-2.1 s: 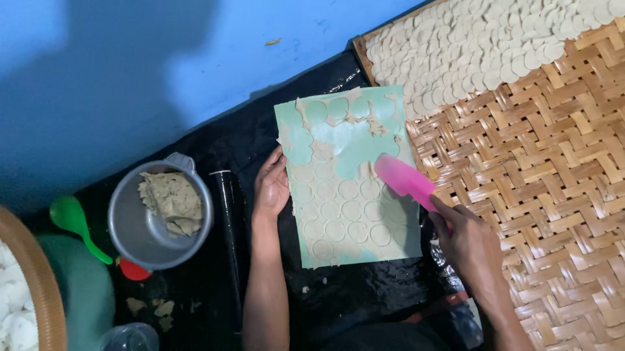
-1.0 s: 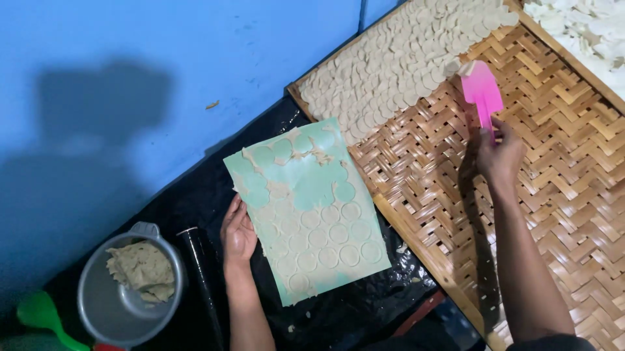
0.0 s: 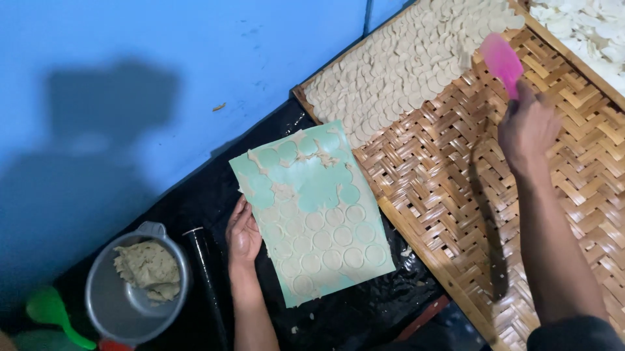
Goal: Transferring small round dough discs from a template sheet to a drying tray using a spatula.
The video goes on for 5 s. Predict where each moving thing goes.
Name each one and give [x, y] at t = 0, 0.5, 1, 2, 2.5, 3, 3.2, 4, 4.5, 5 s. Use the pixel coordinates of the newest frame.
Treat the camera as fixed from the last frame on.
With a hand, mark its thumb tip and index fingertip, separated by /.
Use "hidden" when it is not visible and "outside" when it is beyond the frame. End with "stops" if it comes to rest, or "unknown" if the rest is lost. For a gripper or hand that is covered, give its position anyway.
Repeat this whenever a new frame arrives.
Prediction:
green template sheet: [312, 214] [304, 214] [265, 228] [266, 231] [267, 240] [280, 254] [286, 249] [302, 266] [308, 279] [309, 200]
pink spatula: [504, 66] [359, 156] [349, 201] [286, 180] [296, 199] [326, 178] [338, 183] [385, 204] [402, 193] [397, 191]
left hand: [248, 206]/[251, 189] [238, 211]/[239, 196] [203, 261]/[198, 250] [210, 267]/[204, 255] [219, 278]/[214, 269] [246, 324]/[248, 326] [254, 246]/[244, 224] [271, 231]/[264, 196] [273, 236]/[266, 232] [254, 225]/[255, 214]
right hand: [515, 105]/[517, 84] [371, 183]/[379, 179] [374, 219]/[376, 204] [309, 198]/[302, 182] [318, 224]/[308, 204] [342, 207]/[346, 200] [353, 219]/[352, 207] [393, 238]/[397, 229] [408, 233]/[406, 218] [411, 232]/[420, 213]

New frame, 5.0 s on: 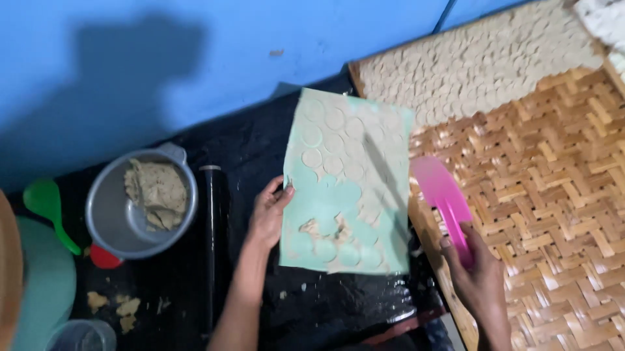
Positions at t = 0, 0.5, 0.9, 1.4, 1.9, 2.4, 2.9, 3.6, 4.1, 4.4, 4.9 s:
green template sheet: [347, 183] [349, 191] [351, 190] [352, 189] [351, 188] [351, 190] [351, 189] [353, 197] [355, 198] [354, 213] [375, 208]
pink spatula: [445, 200] [384, 203] [335, 215] [334, 213] [338, 213] [374, 219] [392, 206] [344, 188] [344, 192] [367, 190] [539, 154]
round dough disc: [312, 158] [312, 158] [312, 158] [312, 158] [312, 158] [312, 158] [312, 158] [312, 158] [305, 180] [332, 171] [528, 118]
left hand: [292, 189]/[295, 179] [303, 208]/[285, 187] [303, 209]/[286, 190] [303, 209]/[286, 190] [303, 208]/[286, 188] [296, 205]/[292, 194] [295, 198]/[292, 191] [303, 198]/[294, 193] [315, 208]/[297, 193] [318, 218]/[306, 195] [336, 206]/[341, 194]
right hand: [448, 243]/[461, 229] [415, 242]/[416, 227] [367, 247]/[364, 227] [365, 242]/[365, 223] [369, 242]/[368, 222] [405, 246]/[413, 241] [428, 247]/[430, 229] [372, 220]/[367, 199] [376, 222]/[372, 205] [398, 231]/[393, 211] [532, 196]/[544, 183]

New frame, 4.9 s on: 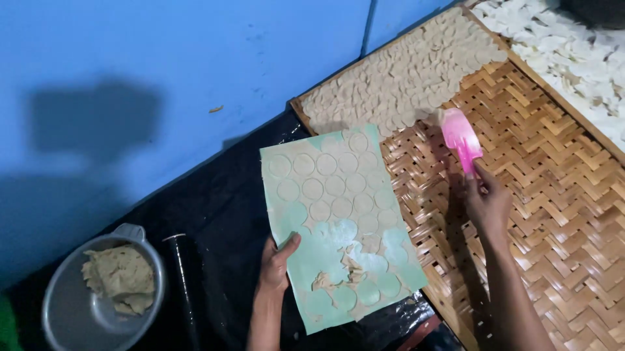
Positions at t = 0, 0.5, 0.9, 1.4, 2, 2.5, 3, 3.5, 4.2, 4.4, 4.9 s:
green template sheet: [338, 227] [351, 228] [353, 227] [354, 217] [355, 220] [355, 220] [355, 218] stops
pink spatula: [462, 139] [479, 98] [483, 97] [430, 159] [350, 187] [349, 186] [342, 190] [423, 144] [487, 95] [495, 93] [402, 167]
round dough disc: [437, 116] [469, 75] [471, 74] hidden hidden hidden hidden hidden hidden hidden hidden
round dough disc: [288, 189] [288, 189] [288, 189] [288, 189] [288, 189] [288, 189] [314, 173] [406, 119] [474, 75] [477, 75] hidden
left hand: [297, 238]/[300, 223] [310, 230]/[308, 213] [311, 231]/[309, 213] [308, 219]/[310, 207] [312, 222]/[314, 208] [312, 224]/[315, 207] [312, 223]/[315, 204] [314, 223]/[314, 207] [315, 222]/[314, 202] stops
right hand: [468, 178]/[474, 163] [487, 125]/[491, 116] [489, 125]/[494, 110] [450, 201]/[450, 183] [374, 224]/[371, 202] [375, 224]/[370, 201] [370, 221]/[369, 207] [439, 180]/[437, 169] [493, 120]/[495, 113] [500, 120]/[505, 108] [426, 205]/[424, 186]

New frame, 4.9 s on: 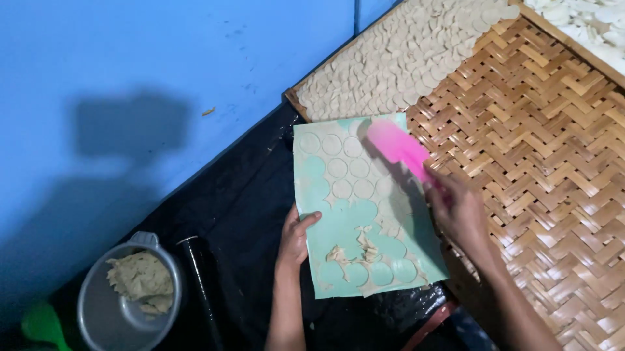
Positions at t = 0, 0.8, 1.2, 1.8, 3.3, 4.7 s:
pink spatula: [402, 150] [391, 163] [379, 164] [423, 130] [385, 143] [335, 158]
round dough disc: [353, 147] [353, 147] [352, 147] [398, 103] hidden hidden
right hand: [430, 188]/[427, 168] [415, 196]/[412, 179] [404, 198]/[402, 183] [444, 170]/[440, 160] [418, 180]/[410, 163] [365, 186]/[362, 173]

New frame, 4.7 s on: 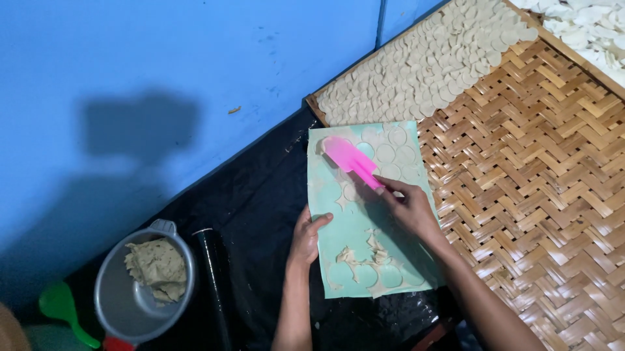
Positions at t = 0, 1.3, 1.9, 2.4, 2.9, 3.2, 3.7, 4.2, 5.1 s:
green template sheet: [372, 210] [376, 212] [377, 213] [378, 209] [375, 210] [375, 210] [380, 210] [386, 216] [396, 222]
pink spatula: [353, 161] [531, 63] [548, 68] [403, 159] [381, 164] [377, 163] [385, 157] [447, 151] [534, 83]
round dough disc: [323, 147] [515, 40] [523, 45] hidden hidden hidden hidden hidden hidden
round dough disc: [348, 148] [348, 148] [348, 148] [348, 148] [348, 148] [348, 148] [354, 139] [420, 125] [518, 59]
left hand: [330, 216]/[330, 198] [331, 215]/[330, 194] [331, 214]/[330, 194] [332, 215]/[330, 195] [331, 215]/[332, 196] [332, 215]/[333, 197] [334, 218]/[332, 196] [343, 216]/[339, 190] [346, 205]/[343, 194]
right hand: [381, 191]/[378, 177] [535, 90]/[538, 84] [560, 100]/[564, 87] [431, 195]/[430, 178] [408, 200]/[406, 178] [401, 195]/[400, 178] [410, 198]/[409, 184] [464, 192]/[465, 178] [536, 116]/[545, 109]

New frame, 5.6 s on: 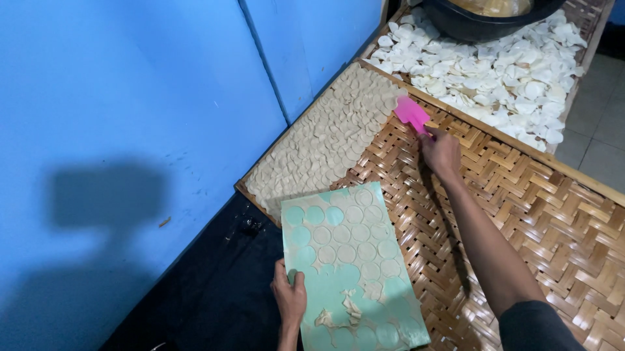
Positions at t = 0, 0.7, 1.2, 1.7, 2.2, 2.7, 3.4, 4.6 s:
green template sheet: [350, 271] [342, 263] [336, 264] [336, 264] [337, 264] stops
pink spatula: [414, 116] [399, 192] [373, 244] [364, 243] [360, 240] [358, 237] [375, 219] [429, 117]
round dough disc: [341, 234] [341, 234] [341, 234] [341, 234] [331, 231] [332, 223] [344, 199] [410, 102]
right hand: [422, 134]/[426, 127] [417, 227]/[421, 209] [397, 281]/[397, 261] [389, 279]/[387, 259] [386, 275]/[383, 257] [389, 271]/[385, 256] [405, 253]/[396, 241] [437, 141]/[442, 128]

